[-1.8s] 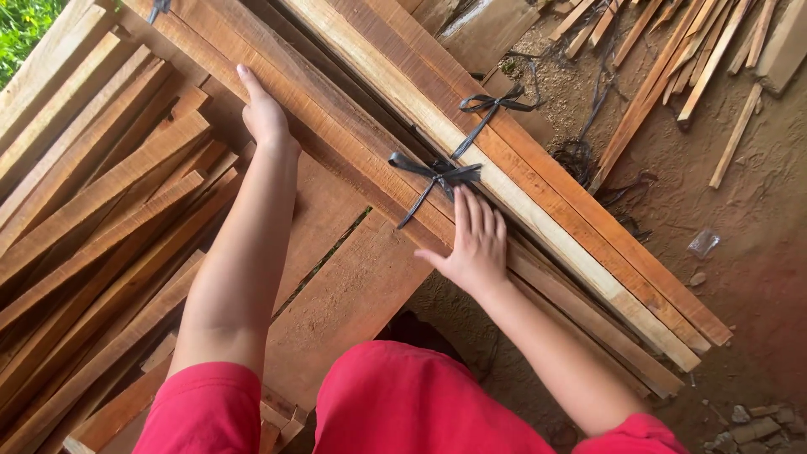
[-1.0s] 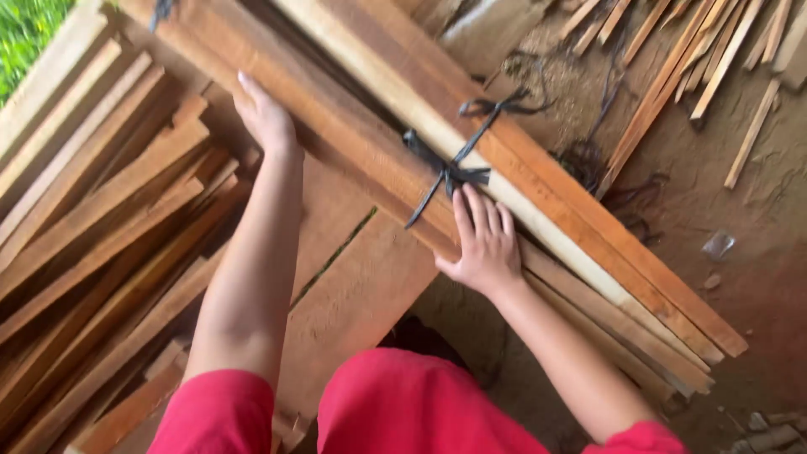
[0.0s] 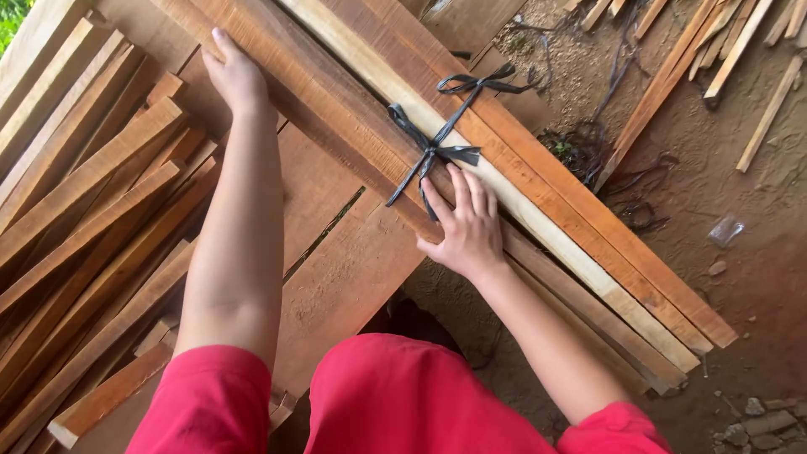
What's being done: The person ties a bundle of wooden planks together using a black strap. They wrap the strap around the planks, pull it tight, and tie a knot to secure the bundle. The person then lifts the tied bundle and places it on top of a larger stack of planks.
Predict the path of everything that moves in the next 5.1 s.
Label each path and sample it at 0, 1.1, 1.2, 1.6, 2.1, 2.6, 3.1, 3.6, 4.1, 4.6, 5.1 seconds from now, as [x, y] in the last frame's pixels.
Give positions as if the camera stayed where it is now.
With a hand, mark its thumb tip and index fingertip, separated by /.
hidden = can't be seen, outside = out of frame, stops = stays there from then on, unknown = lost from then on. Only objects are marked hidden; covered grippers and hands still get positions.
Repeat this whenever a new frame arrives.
bundle of wooden planks tied with black straps: [353, 126] [366, 47] stops
left hand: [215, 36]/[227, 35] [428, 96]/[397, 38] [431, 96]/[400, 36] [422, 108]/[394, 64] [339, 201]/[309, 171] [216, 283]/[180, 277] [128, 428]/[112, 424] [153, 428]/[156, 428] [142, 432]/[150, 431] [140, 445]/[153, 439] [138, 444]/[151, 437]
right hand: [416, 237]/[423, 178] [435, 192]/[500, 133] [436, 190]/[502, 132] [436, 199]/[500, 141] [424, 226]/[456, 174] [308, 271]/[291, 228] [175, 380]/[157, 356] [200, 345]/[201, 329] [192, 344]/[193, 331] [189, 334]/[193, 327] [193, 341]/[194, 333]

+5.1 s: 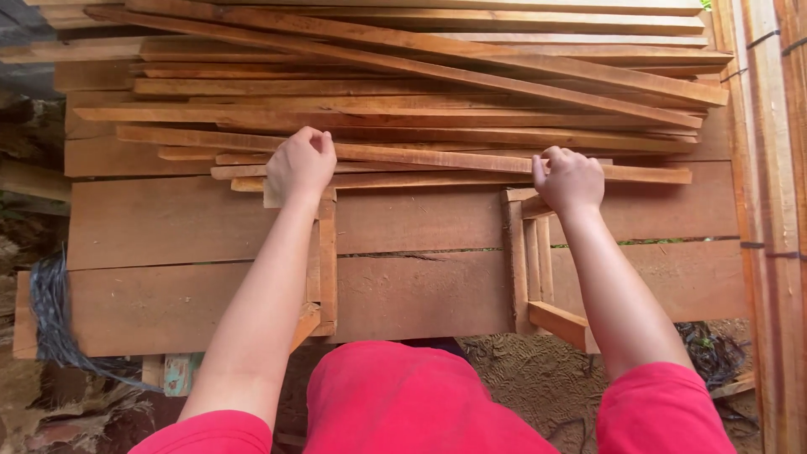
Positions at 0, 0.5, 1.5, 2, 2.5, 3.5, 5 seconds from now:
long thin wooden plank: [403, 156] [412, 157] [427, 163] [402, 231] [411, 236] [415, 274] [413, 312]
left hand: [324, 138]/[322, 147] [378, 154]/[369, 139] [381, 201]/[367, 167] [391, 260]/[389, 237] [388, 246]/[387, 236] [415, 278]/[394, 272] [408, 325]/[394, 306]
right hand: [538, 163]/[547, 161] [464, 164]/[474, 134] [517, 200]/[517, 162] [504, 261]/[500, 235] [476, 245]/[475, 232] [459, 287]/[476, 275] [461, 325]/[472, 307]

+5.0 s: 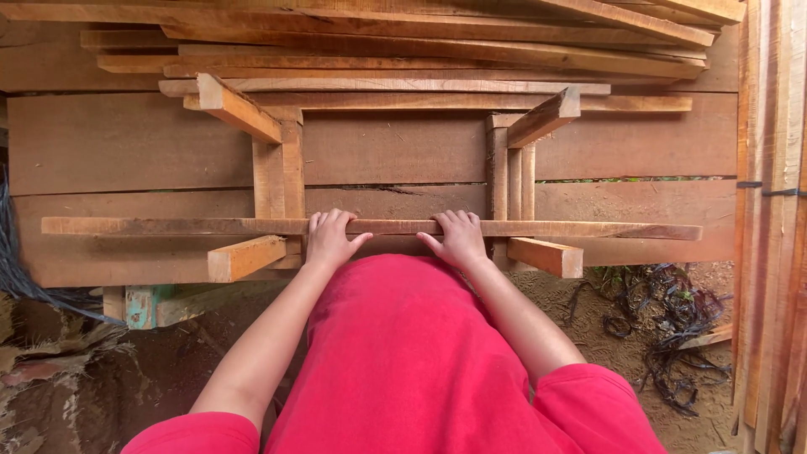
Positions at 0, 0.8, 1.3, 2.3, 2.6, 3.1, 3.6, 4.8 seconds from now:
long thin wooden plank: [618, 16] [618, 16] [618, 16] outside [403, 75] [401, 142] [398, 146] [389, 171]
left hand: [368, 238]/[353, 220] [369, 170]/[363, 175] [366, 45]/[347, 11] outside [324, 74]/[321, 61] [339, 155]/[333, 141] [348, 159]/[344, 142] [374, 175]/[356, 163]
right hand: [420, 236]/[434, 219] [425, 133]/[430, 132] [450, 30]/[469, 5] outside [481, 72]/[505, 74] [466, 143]/[482, 135] [445, 160]/[448, 144] [445, 179]/[459, 165]

